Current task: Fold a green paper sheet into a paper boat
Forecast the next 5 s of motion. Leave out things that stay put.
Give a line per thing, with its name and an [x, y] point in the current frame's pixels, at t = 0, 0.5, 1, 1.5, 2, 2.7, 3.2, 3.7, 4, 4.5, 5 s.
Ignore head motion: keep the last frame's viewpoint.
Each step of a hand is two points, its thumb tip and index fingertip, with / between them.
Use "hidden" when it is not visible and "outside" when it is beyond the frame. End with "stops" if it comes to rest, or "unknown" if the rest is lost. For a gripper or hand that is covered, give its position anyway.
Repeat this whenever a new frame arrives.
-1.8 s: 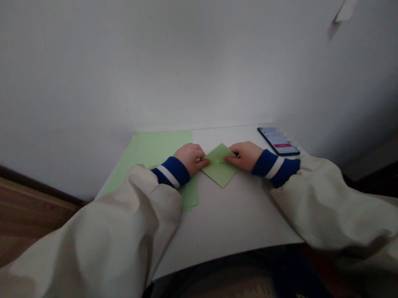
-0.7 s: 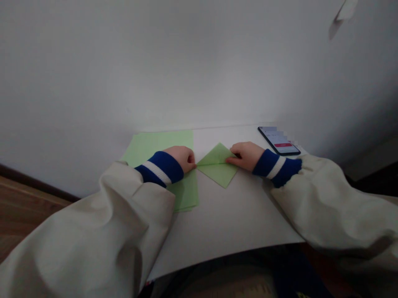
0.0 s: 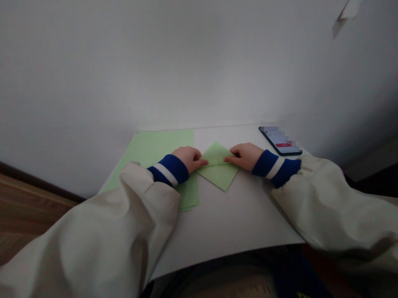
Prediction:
left hand: [208, 162]/[196, 167] [209, 161]/[195, 165] [202, 167]/[190, 170] [198, 169]/[193, 168] [199, 164]/[197, 164] [199, 157]/[195, 160] [201, 158]/[194, 162] [199, 160]/[192, 163] [197, 160]/[194, 160] [196, 156]/[196, 157] [200, 156]/[194, 160]
right hand: [224, 159]/[235, 163] [217, 160]/[225, 158] [218, 163]/[226, 164] [219, 163]/[224, 163] [219, 159]/[223, 159] [222, 157]/[225, 155] [221, 157]/[224, 155] [221, 157]/[224, 156] stops

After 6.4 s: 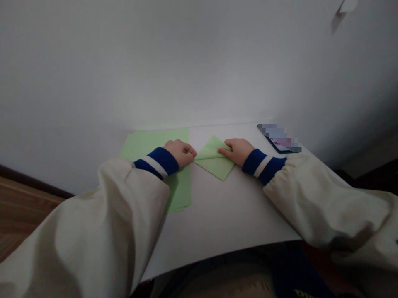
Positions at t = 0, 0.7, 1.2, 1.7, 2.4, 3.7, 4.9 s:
folded green paper: [216, 158] [213, 160] [212, 159] [211, 161] [214, 166] stops
left hand: [194, 156]/[193, 157] [198, 156]/[196, 148] [203, 160]/[208, 143] [205, 163]/[211, 148] [209, 169]/[217, 157] [209, 160]/[212, 148] [192, 170]/[202, 153]
right hand: [218, 150]/[225, 153] [218, 152]/[228, 156] [218, 153]/[223, 152] [224, 155]/[226, 156] [225, 154]/[230, 154] [216, 163]/[207, 163] [233, 157]/[234, 160]

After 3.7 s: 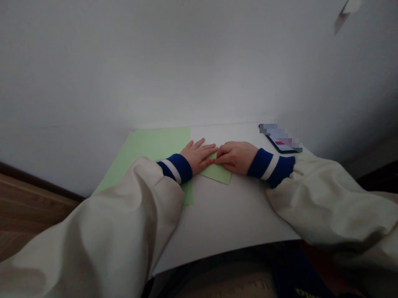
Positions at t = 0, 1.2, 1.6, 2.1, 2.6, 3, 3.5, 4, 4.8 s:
folded green paper: [216, 166] [217, 165] [217, 165] [214, 161] [218, 157] [218, 159] [216, 156] [211, 153] [213, 153]
left hand: [214, 161]/[217, 149] [198, 171]/[207, 154] [210, 165]/[210, 149] [209, 157]/[199, 126] [215, 155]/[210, 154] [217, 158]/[209, 160] [212, 156]/[206, 157] [208, 154]/[202, 155] [209, 153]/[205, 153]
right hand: [222, 163]/[213, 164] [238, 157]/[239, 160] [224, 160]/[225, 154] [222, 155]/[227, 153] [219, 156]/[223, 142] [220, 159]/[220, 148] [224, 156]/[224, 145] [230, 151]/[233, 141] [220, 151]/[224, 154]

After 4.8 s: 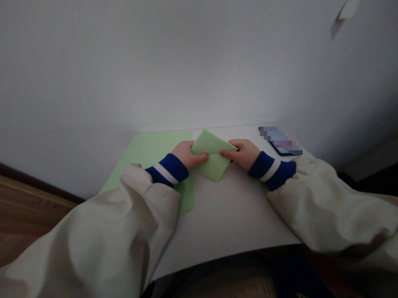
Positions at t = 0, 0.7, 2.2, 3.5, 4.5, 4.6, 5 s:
folded green paper: [213, 155] [221, 143] [218, 153] [214, 154] [215, 157] stops
left hand: [209, 155]/[204, 155] [198, 148]/[196, 151] [213, 160]/[213, 154] [202, 161]/[207, 160] [206, 162]/[199, 165] [205, 162]/[198, 165] [206, 164]/[197, 168]
right hand: [219, 153]/[224, 156] [229, 142]/[228, 142] [228, 154]/[224, 153] [222, 163]/[219, 157] [229, 162]/[231, 164] [231, 162]/[233, 164] [231, 166]/[233, 165]

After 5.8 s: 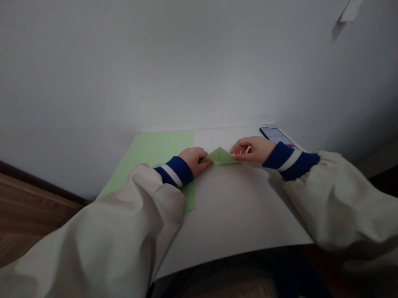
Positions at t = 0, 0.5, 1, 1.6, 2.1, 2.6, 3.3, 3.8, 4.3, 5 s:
left hand: [212, 162]/[204, 166] [216, 156]/[203, 164] [211, 160]/[199, 165] [210, 160]/[199, 165] [207, 163]/[199, 159] [218, 162]/[218, 149] [220, 164]/[224, 150] [218, 163]/[223, 151] stops
right hand: [234, 159]/[233, 156] [226, 155]/[238, 159] [228, 154]/[235, 156] [228, 155]/[234, 156] [228, 156]/[234, 155] [225, 155]/[229, 154] [231, 158]/[238, 159] [235, 161]/[245, 162] [238, 163]/[242, 162] [235, 158]/[242, 161]

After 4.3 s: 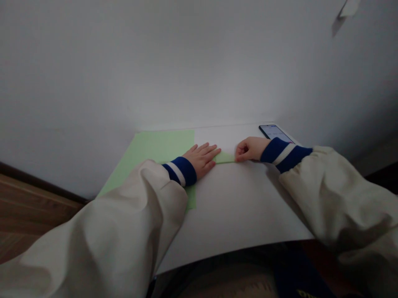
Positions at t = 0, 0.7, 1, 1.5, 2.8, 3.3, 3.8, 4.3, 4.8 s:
left hand: [215, 162]/[220, 149] [215, 160]/[219, 149] [215, 159]/[219, 148] [215, 159]/[219, 147] [215, 162]/[216, 147] [206, 166]/[209, 150] [204, 167]/[209, 151] [208, 158]/[218, 160] [213, 163]/[212, 163]
right hand: [236, 161]/[239, 160] [232, 156]/[239, 159] [232, 157]/[240, 159] [233, 158]/[242, 161] [228, 161]/[239, 161] [235, 161]/[245, 160] [237, 159]/[238, 156] [227, 158]/[222, 160] [231, 158]/[232, 160]

